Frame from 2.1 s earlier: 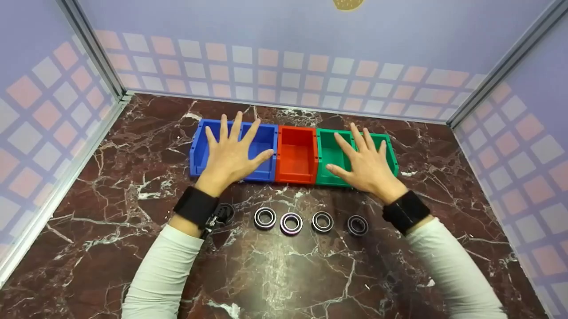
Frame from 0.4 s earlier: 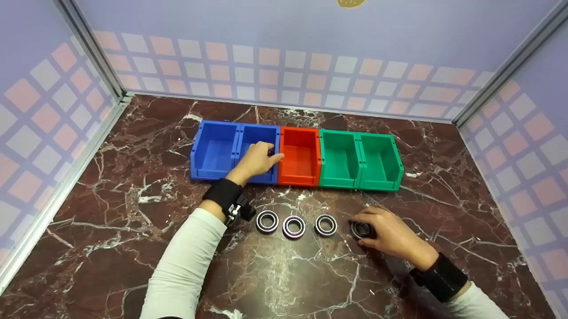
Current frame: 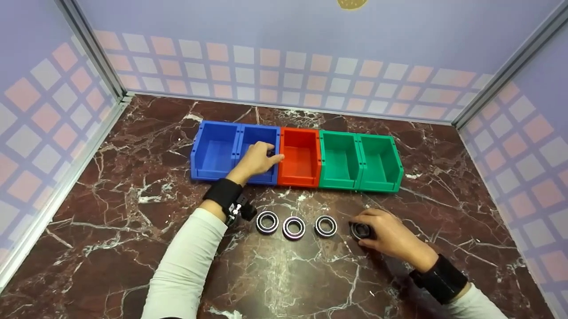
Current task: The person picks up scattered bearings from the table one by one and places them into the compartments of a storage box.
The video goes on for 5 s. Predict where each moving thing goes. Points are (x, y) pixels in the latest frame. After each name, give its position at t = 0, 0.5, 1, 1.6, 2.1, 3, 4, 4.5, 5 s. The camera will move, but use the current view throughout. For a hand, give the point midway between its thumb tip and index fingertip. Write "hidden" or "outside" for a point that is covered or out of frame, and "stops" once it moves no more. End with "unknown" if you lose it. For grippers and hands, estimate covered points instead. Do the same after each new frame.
black and silver ball bearing: (361, 229) (361, 229) (362, 227) (366, 212) (372, 190) (381, 161) (380, 152) (377, 156) (373, 160)
right hand: (350, 227) (350, 226) (352, 224) (356, 211) (361, 191) (372, 161) (371, 152) (369, 154) (364, 156)

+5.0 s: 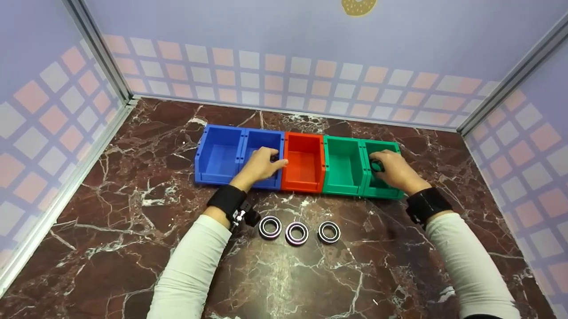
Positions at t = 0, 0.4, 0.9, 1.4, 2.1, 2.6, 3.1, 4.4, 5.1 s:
right hand: (369, 162) (367, 163) (368, 163) (367, 166) (368, 169) (368, 162) (365, 162) (320, 234) (318, 239)

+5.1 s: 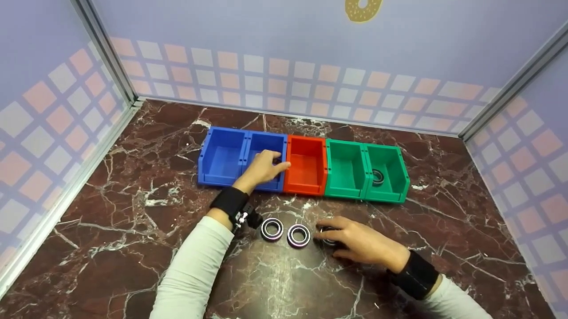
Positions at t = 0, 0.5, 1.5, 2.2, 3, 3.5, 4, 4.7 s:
black and silver ball bearing: (330, 236) (331, 237) (331, 236) (331, 235) (331, 232) (335, 222) (339, 210) (343, 189)
right hand: (320, 242) (321, 236) (321, 237) (322, 236) (324, 231) (325, 225) (329, 212) (332, 193)

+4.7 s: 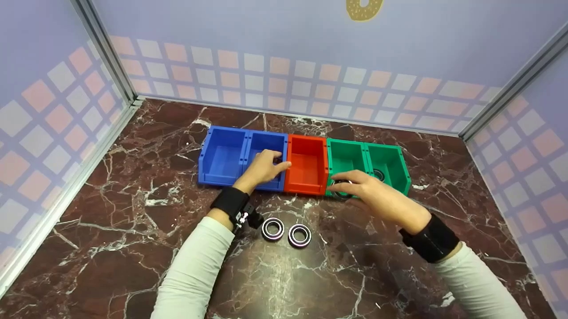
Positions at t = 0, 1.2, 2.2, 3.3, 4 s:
black and silver ball bearing: (343, 189) (345, 164) (345, 159) (343, 164) (341, 169)
right hand: (334, 193) (336, 167) (335, 159) (335, 163) (332, 166)

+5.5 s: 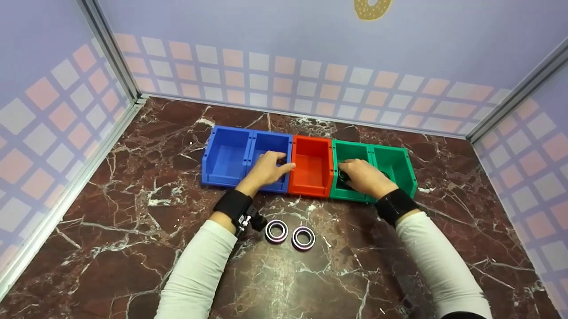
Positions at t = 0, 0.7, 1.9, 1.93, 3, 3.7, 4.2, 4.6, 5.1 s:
right hand: (340, 174) (340, 175) (338, 174) (337, 175) (299, 247) (296, 247) (294, 244) stops

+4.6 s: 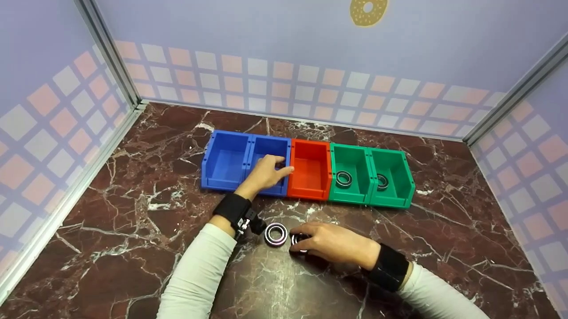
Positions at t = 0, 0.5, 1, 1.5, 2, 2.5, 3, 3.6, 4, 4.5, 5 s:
black and silver ball bearing: (301, 242) (301, 241) (302, 239) (303, 234) (306, 229) (308, 224) (308, 217) (310, 196) (313, 180) (312, 166) (313, 157)
right hand: (294, 247) (294, 245) (296, 243) (298, 238) (300, 235) (301, 229) (300, 223) (303, 201) (305, 185) (305, 172) (305, 162)

